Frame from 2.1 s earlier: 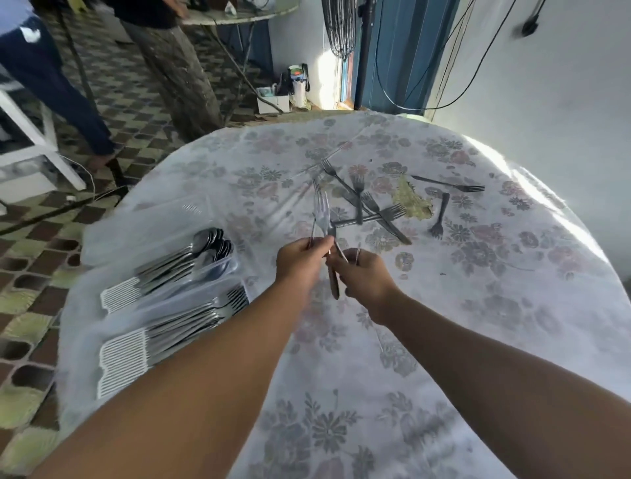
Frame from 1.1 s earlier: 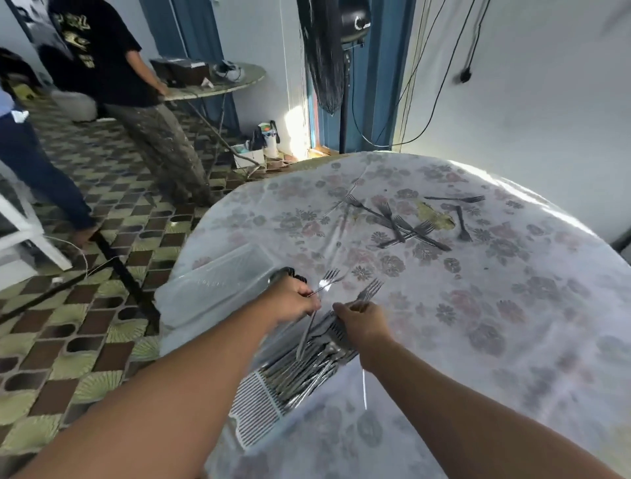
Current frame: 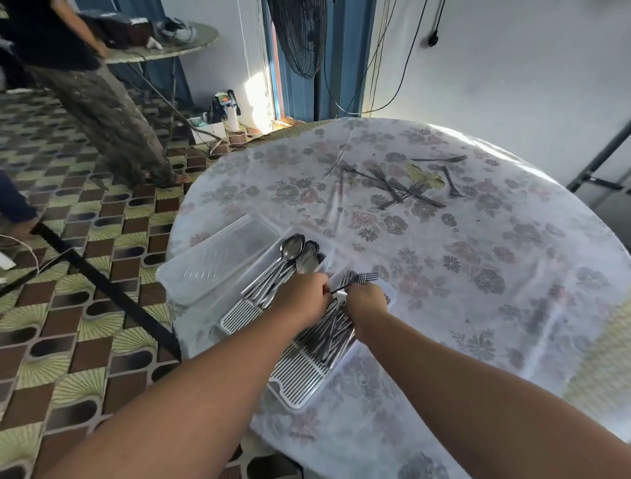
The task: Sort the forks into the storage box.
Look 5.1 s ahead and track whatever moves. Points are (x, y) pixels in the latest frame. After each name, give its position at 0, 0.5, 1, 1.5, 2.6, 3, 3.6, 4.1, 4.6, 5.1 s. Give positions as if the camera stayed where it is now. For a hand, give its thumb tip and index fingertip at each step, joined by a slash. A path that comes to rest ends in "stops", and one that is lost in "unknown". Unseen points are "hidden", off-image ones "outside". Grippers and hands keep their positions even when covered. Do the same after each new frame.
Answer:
metal fork: (403, 197) (403, 197) (403, 197) (403, 197) (403, 197) (403, 197) (403, 197) (403, 197) (393, 206) (389, 218)
left hand: (330, 292)/(326, 294) (328, 318)/(326, 308) (346, 321)/(342, 312) (343, 298)/(336, 302) (342, 255)/(338, 260) (328, 216)/(323, 221) (351, 209)/(347, 213) (366, 201)/(375, 203) (374, 204)/(368, 202) (363, 201)/(364, 204)
right hand: (351, 291)/(347, 294) (356, 292)/(369, 275) (377, 298)/(371, 288) (358, 300)/(368, 304) (363, 259)/(365, 258) (349, 225)/(354, 227) (373, 221)/(379, 225) (386, 203)/(390, 206) (395, 194)/(404, 193) (393, 204)/(405, 209)

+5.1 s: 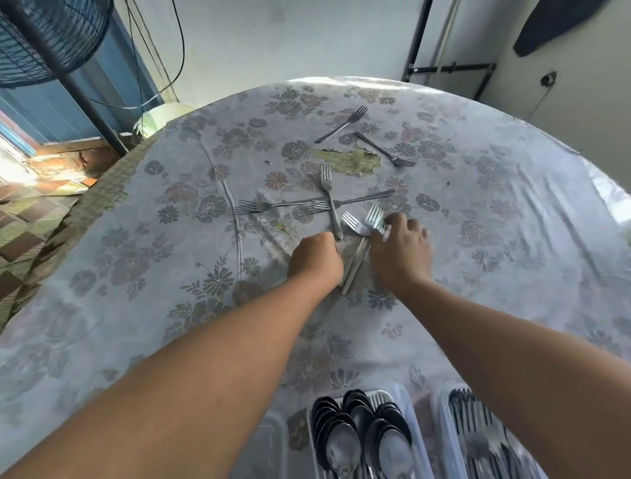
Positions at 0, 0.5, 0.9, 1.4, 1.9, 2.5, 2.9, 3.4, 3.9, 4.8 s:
metal fork: (330, 201) (330, 201) (330, 201) (330, 201) (330, 201) (335, 201) (339, 214) (360, 227) (457, 331) outside
metal fork: (361, 242) (365, 252) (355, 250) (351, 252) (355, 244) (359, 235) (343, 230) (335, 240) (426, 322) (474, 478)
pair of metal forks: (370, 234) (374, 239) (361, 240) (361, 241) (367, 230) (381, 233) (380, 236) (411, 246) (521, 314) outside
left hand: (330, 251)/(331, 252) (343, 280)/(340, 273) (328, 267)/(317, 267) (331, 269)/(332, 267) (307, 243)/(285, 235) (360, 238)/(348, 239) (325, 248)/(321, 239) (351, 267)/(348, 265) (485, 397)/(468, 391) outside
right hand: (374, 231)/(386, 226) (380, 252)/(387, 254) (365, 245)/(386, 249) (370, 255)/(375, 248) (385, 252)/(381, 244) (381, 235)/(381, 246) (380, 238)/(379, 249) (411, 260)/(401, 263) (525, 308)/(504, 316) outside

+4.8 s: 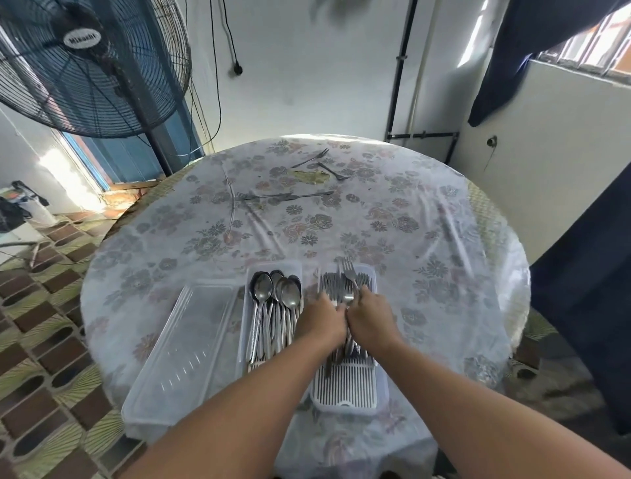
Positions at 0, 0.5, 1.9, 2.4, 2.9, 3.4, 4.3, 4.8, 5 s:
left hand: (338, 300)/(327, 297) (326, 324)/(336, 314) (351, 306)/(345, 287) (348, 302)/(349, 285) (346, 311)/(342, 289) (339, 309)/(327, 287) (251, 238)/(253, 246) (191, 202)/(190, 210) (200, 197)/(200, 203)
right hand: (358, 304)/(353, 306) (354, 319)/(348, 317) (356, 304)/(363, 280) (357, 297)/(350, 267) (349, 301)/(347, 274) (334, 305)/(346, 293) (271, 232)/(279, 232) (209, 203)/(218, 209) (217, 197)/(226, 204)

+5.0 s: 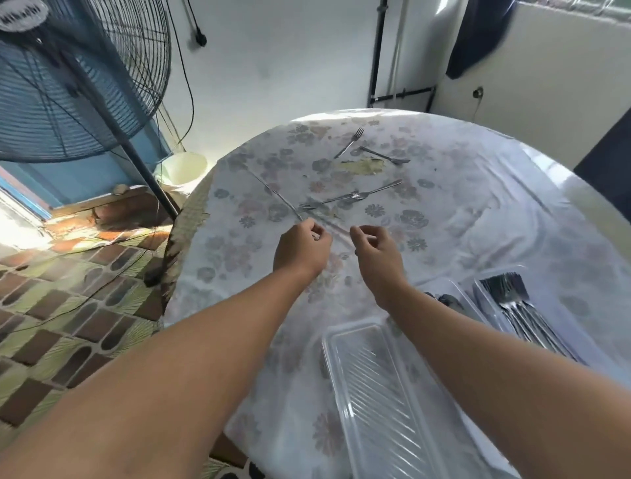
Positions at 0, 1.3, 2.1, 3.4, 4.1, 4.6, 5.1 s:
metal fork: (349, 143) (349, 143) (349, 143) (341, 162) (328, 173) (316, 182) (314, 189)
metal fork: (385, 156) (385, 156) (385, 156) (377, 158) (369, 177) (351, 209) (346, 189)
metal fork: (328, 201) (320, 184) (345, 160) (302, 185) hidden hidden hidden
metal fork: (376, 191) (376, 191) (366, 173) (370, 155) (369, 181) (347, 202) (352, 204)
left hand: (325, 229)/(324, 237) (298, 181)/(296, 184) (342, 154)/(343, 155) (328, 165)/(325, 161) (318, 178)/(313, 176) (316, 181)/(316, 188) (310, 190)/(317, 203)
right hand: (355, 225)/(357, 230) (370, 204)/(372, 186) (367, 169)/(368, 173) (366, 157)/(368, 157) (364, 183)/(368, 181) (347, 209)/(352, 212) (341, 204)/(334, 206)

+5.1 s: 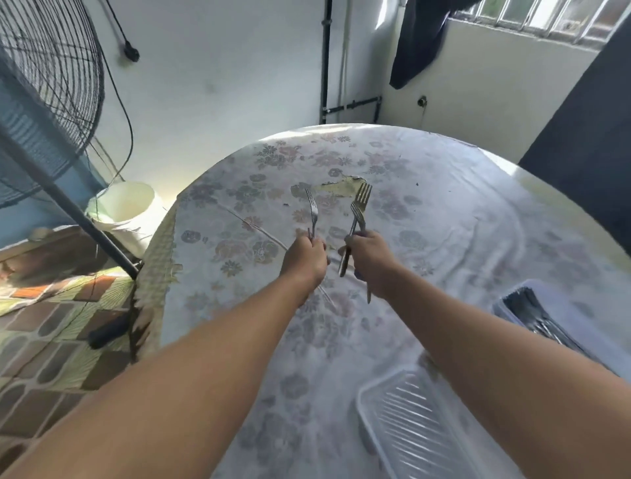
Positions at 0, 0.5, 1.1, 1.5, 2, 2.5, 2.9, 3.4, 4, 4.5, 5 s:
metal fork: (313, 227) (368, 267) (518, 317) (549, 342) (534, 333) (554, 318) (572, 320) hidden hidden hidden hidden
metal fork: (354, 225) (400, 276) (553, 306) (588, 342) (567, 338) hidden hidden hidden hidden hidden hidden
metal fork: hidden (360, 343) (515, 339) (561, 363) (543, 346) (555, 342) hidden hidden hidden hidden hidden
metal fork: (364, 242) (410, 279) (566, 312) (576, 347) hidden hidden hidden hidden hidden hidden hidden
left hand: (315, 232)/(324, 246) (367, 285)/(379, 287) (541, 318)/(520, 328) (594, 359)/(565, 363) (573, 347)/(529, 345) (592, 343)/(579, 350) (574, 309)/(531, 302) (574, 312)/(554, 315) (597, 357)/(561, 344) (548, 331)/(551, 321) (556, 327)/(537, 320)
right hand: (351, 243)/(346, 247) (404, 290)/(396, 294) (554, 323)/(555, 335) (573, 354)/(580, 365) (561, 323)/(555, 315) (558, 311)/(559, 321) (573, 303)/(585, 300) (567, 323)/(545, 312) (560, 332)/(536, 306) (572, 332)/(549, 324) (557, 317)/(556, 327)

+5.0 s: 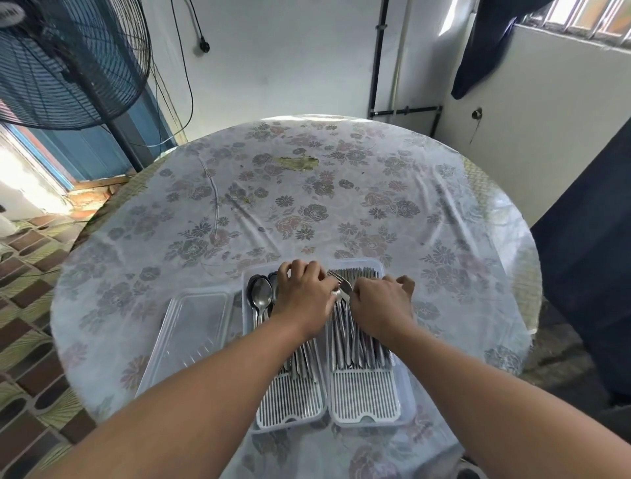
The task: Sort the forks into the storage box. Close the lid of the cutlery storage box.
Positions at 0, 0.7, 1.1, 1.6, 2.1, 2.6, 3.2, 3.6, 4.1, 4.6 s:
clear plastic lid: (187, 344) (187, 344) (187, 344) (187, 344) (193, 370) (189, 330) (254, 340) (272, 337) (278, 338) (280, 337)
clear plastic fork box: (365, 343) (365, 343) (365, 343) (365, 343) (365, 343) (365, 343) (365, 343) (360, 339) (381, 331) (380, 328)
left hand: (340, 289)/(337, 283) (360, 327)/(347, 287) (337, 297)/(331, 275) (207, 302)/(204, 296) (149, 372)/(147, 362) (171, 322)/(169, 308) (222, 328)/(224, 341) (234, 325)/(240, 335) (241, 325)/(247, 332) (251, 333)/(248, 334)
right hand: (359, 287)/(359, 298) (357, 298)/(363, 296) (346, 294)/(345, 276) (250, 307)/(257, 294) (240, 334)/(253, 314) (180, 294)/(192, 308) (277, 301)/(272, 315) (335, 337)/(313, 312) (334, 316)/(334, 315) (291, 322)/(308, 289)

